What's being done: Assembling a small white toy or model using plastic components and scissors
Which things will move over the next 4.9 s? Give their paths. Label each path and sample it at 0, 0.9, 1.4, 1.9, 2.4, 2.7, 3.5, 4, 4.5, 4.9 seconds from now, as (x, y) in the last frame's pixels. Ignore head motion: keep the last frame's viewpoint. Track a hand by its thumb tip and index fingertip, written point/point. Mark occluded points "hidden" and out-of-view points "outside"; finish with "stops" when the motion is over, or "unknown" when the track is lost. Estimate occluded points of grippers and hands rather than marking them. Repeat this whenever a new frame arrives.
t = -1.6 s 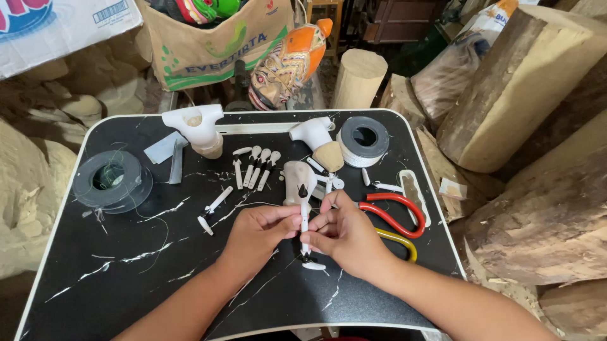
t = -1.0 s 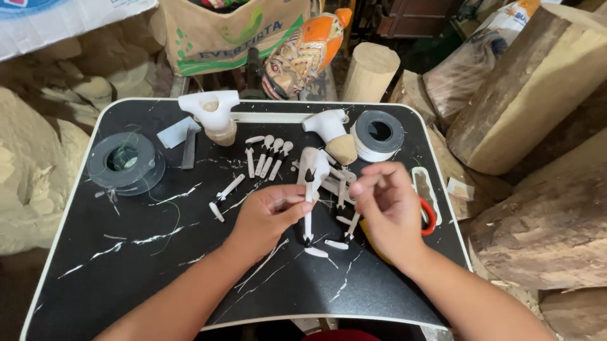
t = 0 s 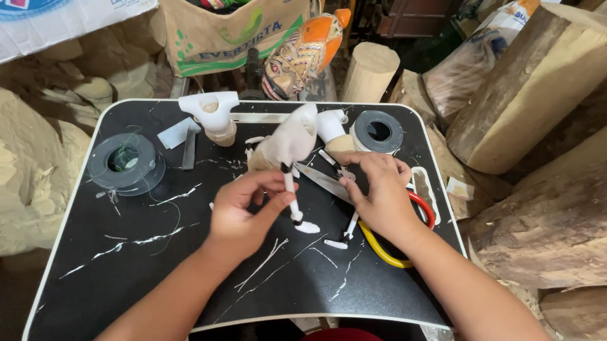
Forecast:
white puppet torso with upper arm attached: (287, 142) (304, 151) (305, 150) (298, 146) (276, 142) (286, 144) (304, 162) (318, 175) (319, 175) (316, 179)
white puppet forearm with black wrist and hand: (297, 216) (295, 213) (298, 209) (301, 206) (297, 195) (312, 199) (321, 222) (316, 234) stops
short piece of thin green thread: hidden hidden hidden hidden hidden hidden (342, 201) (336, 168) (324, 192) (317, 209)
left hand: (299, 196)/(290, 177) (310, 198)/(305, 190) (306, 199)/(307, 194) (305, 192)/(300, 183) (287, 182)/(281, 179) (291, 194)/(288, 190) (305, 202)/(303, 188) (315, 213)/(314, 199) (310, 203)/(316, 191) (322, 216)/(321, 211)
right hand: (339, 182)/(342, 161) (342, 180)/(339, 175) (285, 254)/(286, 243) (216, 277)/(195, 273) (395, 176)/(386, 176) (417, 161)/(416, 144) (343, 176)/(350, 169) (350, 166)/(348, 157) (335, 186)/(340, 185) (319, 209)/(322, 208)

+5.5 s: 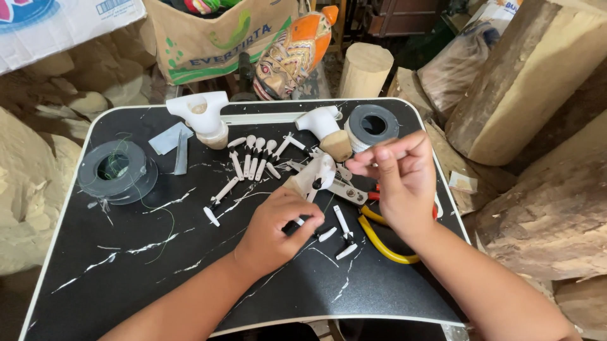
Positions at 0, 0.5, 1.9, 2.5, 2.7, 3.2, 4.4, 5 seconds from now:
short piece of thin green thread: (340, 172) (317, 193) (307, 204) (310, 208) (323, 185) (311, 212) (307, 203) (308, 203)
left hand: (321, 217)/(323, 219) (310, 241)/(323, 220) (304, 209)/(288, 172) (310, 215)/(285, 174) (307, 208)/(290, 175) (307, 213)/(303, 193) (304, 206)/(305, 207) (303, 213)/(304, 203)
right hand: (384, 150)/(388, 152) (321, 193)/(329, 180) (315, 207)/(316, 193) (311, 204)/(318, 189) (338, 177)/(350, 165) (320, 201)/(340, 177) (314, 207)/(319, 186) (319, 204)/(333, 179)

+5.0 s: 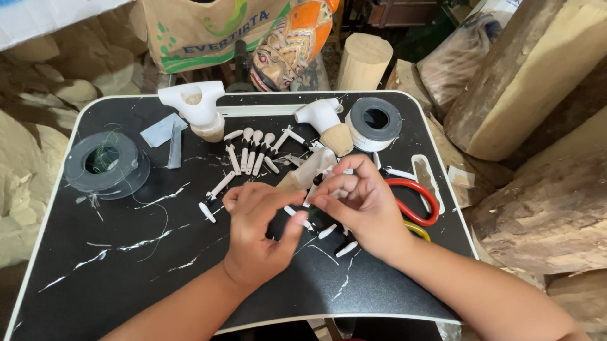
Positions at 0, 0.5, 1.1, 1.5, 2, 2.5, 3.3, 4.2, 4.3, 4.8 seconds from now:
white puppet forearm with black wrist and hand: (305, 224) (305, 224) (305, 224) (305, 224) (305, 224) (305, 224) (305, 224) (318, 206) (319, 204) (324, 197)
short piece of thin green thread: (308, 201) (315, 227) (308, 216) (309, 215) (307, 207) (323, 190) (305, 205) hidden hidden hidden
left hand: (303, 211)/(304, 201) (312, 219)/(318, 199) (303, 211)/(309, 213) (303, 204)/(305, 210) (289, 193)/(291, 199) (268, 178)/(274, 184) (302, 197)/(300, 205) (326, 201)/(318, 180) (320, 197)/(317, 180) (295, 207)/(301, 195)
right hand: (320, 201)/(334, 176) (315, 221)/(325, 177) (323, 215)/(320, 181) (311, 224)/(307, 200) (316, 210)/(312, 209) (335, 190)/(333, 196) (306, 210)/(306, 205) (309, 242)/(314, 235) (309, 242)/(313, 241) (327, 203)/(331, 202)

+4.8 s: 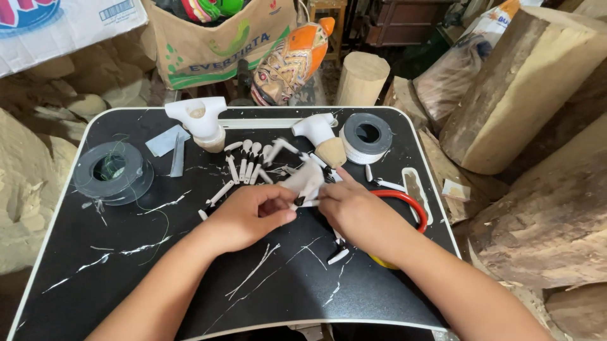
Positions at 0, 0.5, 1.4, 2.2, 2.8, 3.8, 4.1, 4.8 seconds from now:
white puppet torso with upper arm attached: (304, 180) (277, 163) (259, 161) (259, 160) (259, 159) (273, 164) stops
white puppet forearm with black wrist and hand: (314, 203) (312, 175) hidden (295, 222) (298, 218) (295, 226) stops
short piece of thin green thread: hidden hidden (291, 227) (292, 241) (309, 231) (304, 242) (310, 246) (308, 245)
left hand: (290, 214)/(296, 203) (288, 193)/(286, 180) (278, 186)/(280, 171) (281, 188)/(283, 172) (287, 191)/(280, 170) (295, 204)/(291, 182) (291, 198)/(291, 184) (291, 197)/(290, 186)
right hand: (320, 211)/(324, 210) (324, 190)/(323, 186) (296, 222)/(295, 213) (290, 220)/(288, 212) (301, 201)/(299, 201) (296, 226)/(297, 223) stops

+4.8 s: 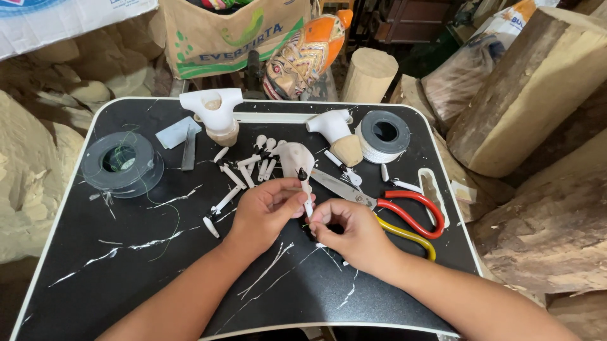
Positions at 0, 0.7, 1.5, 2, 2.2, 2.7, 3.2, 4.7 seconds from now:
short piece of thin green thread: (322, 246) (323, 245) (322, 243) (321, 242) (319, 235) (319, 205) stops
right hand: (312, 229)/(310, 225) (311, 226)/(311, 222) (312, 226)/(312, 222) (311, 227)/(311, 222) (312, 226)/(311, 221) (322, 209)/(322, 209) (323, 202)/(322, 207) (318, 202)/(319, 209)

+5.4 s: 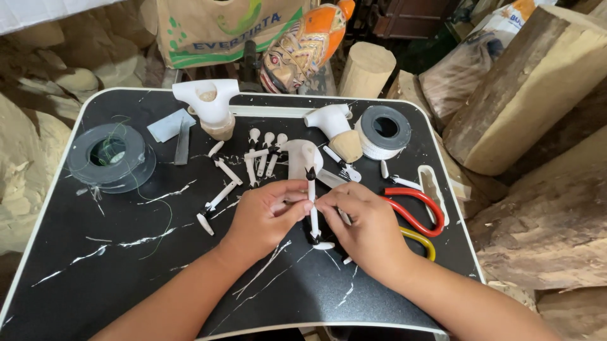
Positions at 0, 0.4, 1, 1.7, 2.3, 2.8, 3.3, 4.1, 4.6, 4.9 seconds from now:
white puppet torso with upper arm attached: (303, 161) (310, 162) (318, 163) (318, 163) (325, 165) (322, 167) (326, 170) stops
left hand: (310, 206)/(310, 187) (310, 204)/(313, 188) (308, 202)/(317, 188) (307, 201)/(318, 190) (305, 206)/(321, 195) (310, 211)/(318, 187) (310, 213)/(319, 185) (308, 214)/(319, 209) (308, 210)/(311, 214) (309, 207)/(312, 209)
right hand: (321, 205)/(320, 207) (320, 202)/(315, 207) (326, 209)/(318, 210) (322, 207)/(318, 197) (321, 212)/(321, 199) (323, 213)/(316, 208) (327, 222)/(313, 204) (324, 215)/(317, 207) (324, 223)/(316, 202) (327, 217)/(318, 210)

